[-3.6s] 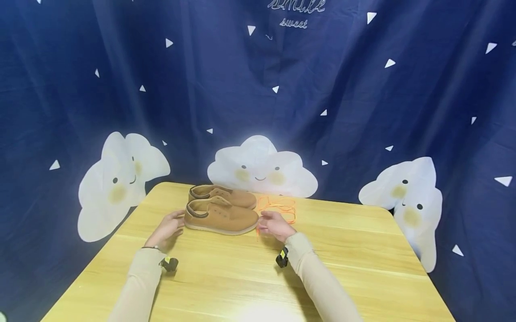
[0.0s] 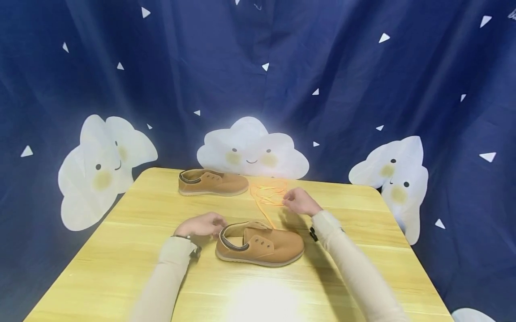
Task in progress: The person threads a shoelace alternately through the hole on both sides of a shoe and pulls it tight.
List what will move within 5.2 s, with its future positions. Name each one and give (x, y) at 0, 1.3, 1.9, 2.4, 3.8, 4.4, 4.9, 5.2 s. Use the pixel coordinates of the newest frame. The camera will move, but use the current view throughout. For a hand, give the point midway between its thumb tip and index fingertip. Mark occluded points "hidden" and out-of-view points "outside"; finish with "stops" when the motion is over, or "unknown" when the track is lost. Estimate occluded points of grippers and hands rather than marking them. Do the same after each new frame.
orange shoelace: (264, 197) (265, 201) (272, 192) (273, 166) (257, 213) (267, 218) (271, 218) (272, 223)
left hand: (223, 230) (223, 235) (225, 232) (224, 230) (237, 224) (233, 225) stops
right hand: (282, 201) (255, 197) (270, 177) (278, 149) (272, 223) (290, 230) (307, 233) (309, 240)

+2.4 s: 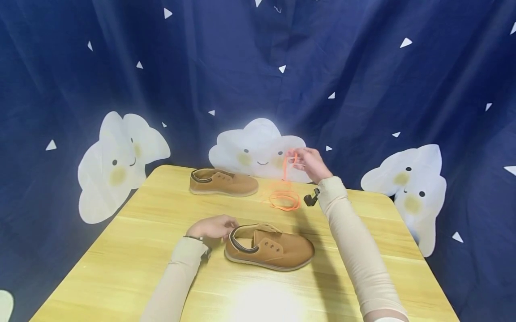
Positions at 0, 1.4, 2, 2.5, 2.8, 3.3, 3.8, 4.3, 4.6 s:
orange shoelace: (287, 170) (274, 221) (279, 227) (283, 227) (284, 232) (276, 235) (278, 239) (283, 245) (285, 251)
left hand: (234, 231) (249, 227) (245, 226) (239, 224) (242, 225) (262, 239) (261, 240) (249, 236) (245, 233)
right hand: (291, 151) (285, 227) (302, 235) (319, 238) (320, 245) (280, 238) (288, 250) (308, 266) (316, 278)

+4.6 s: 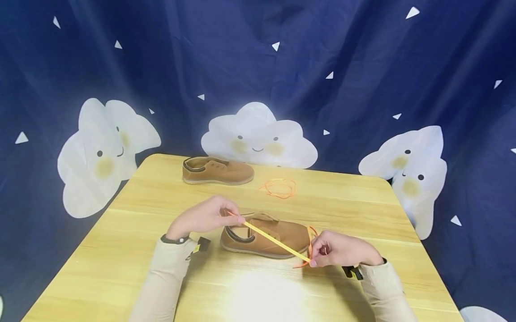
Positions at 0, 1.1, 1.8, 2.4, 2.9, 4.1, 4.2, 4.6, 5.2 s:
orange shoelace: (281, 244) (284, 263) (277, 264) (275, 263) (275, 263) (273, 259) stops
left hand: (240, 226) (266, 227) (270, 230) (272, 233) (272, 233) (276, 221) (276, 219) (277, 214) (278, 213)
right hand: (313, 269) (280, 255) (278, 258) (276, 255) (273, 253) (278, 244) (278, 245) (278, 245) (277, 219)

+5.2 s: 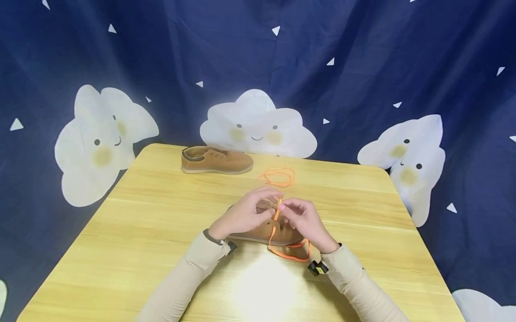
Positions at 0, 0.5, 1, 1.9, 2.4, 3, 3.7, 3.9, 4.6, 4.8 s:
orange shoelace: (275, 244) (276, 245) (275, 244) (275, 245) (275, 245) (273, 237) (277, 230) (276, 225) (275, 210) (274, 207)
left hand: (278, 203) (269, 210) (268, 209) (271, 208) (275, 205) (267, 212) (263, 216) stops
right hand: (277, 209) (279, 217) (275, 218) (272, 214) (278, 207) (273, 202) (279, 184) (280, 178) (292, 158) (298, 153)

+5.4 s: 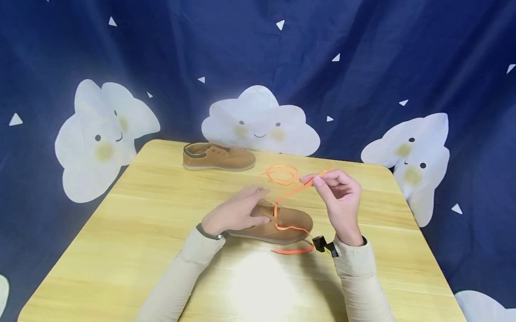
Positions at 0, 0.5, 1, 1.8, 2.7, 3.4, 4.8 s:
orange shoelace: (281, 214) (284, 215) (284, 220) (279, 222) (282, 225) (282, 230) (282, 221)
left hand: (267, 206) (268, 208) (266, 220) (267, 223) (268, 221) (269, 222) (272, 192)
right hand: (313, 181) (307, 193) (290, 211) (286, 227) (281, 228) (273, 225) (295, 223)

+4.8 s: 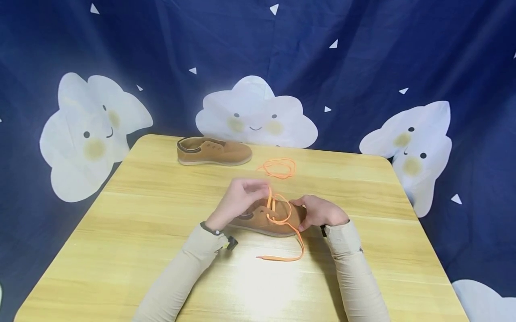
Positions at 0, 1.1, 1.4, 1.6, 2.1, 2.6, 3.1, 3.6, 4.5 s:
orange shoelace: (279, 217) (272, 210) (272, 210) (273, 211) (275, 216) (276, 216) (280, 213) (283, 209) (280, 202)
left hand: (268, 188) (236, 159) (234, 168) (237, 180) (242, 180) (258, 186) (279, 209) (279, 214) (281, 202)
right hand: (292, 218) (292, 218) (292, 217) (293, 216) (288, 218) (288, 221) (281, 208) (281, 203) (280, 188)

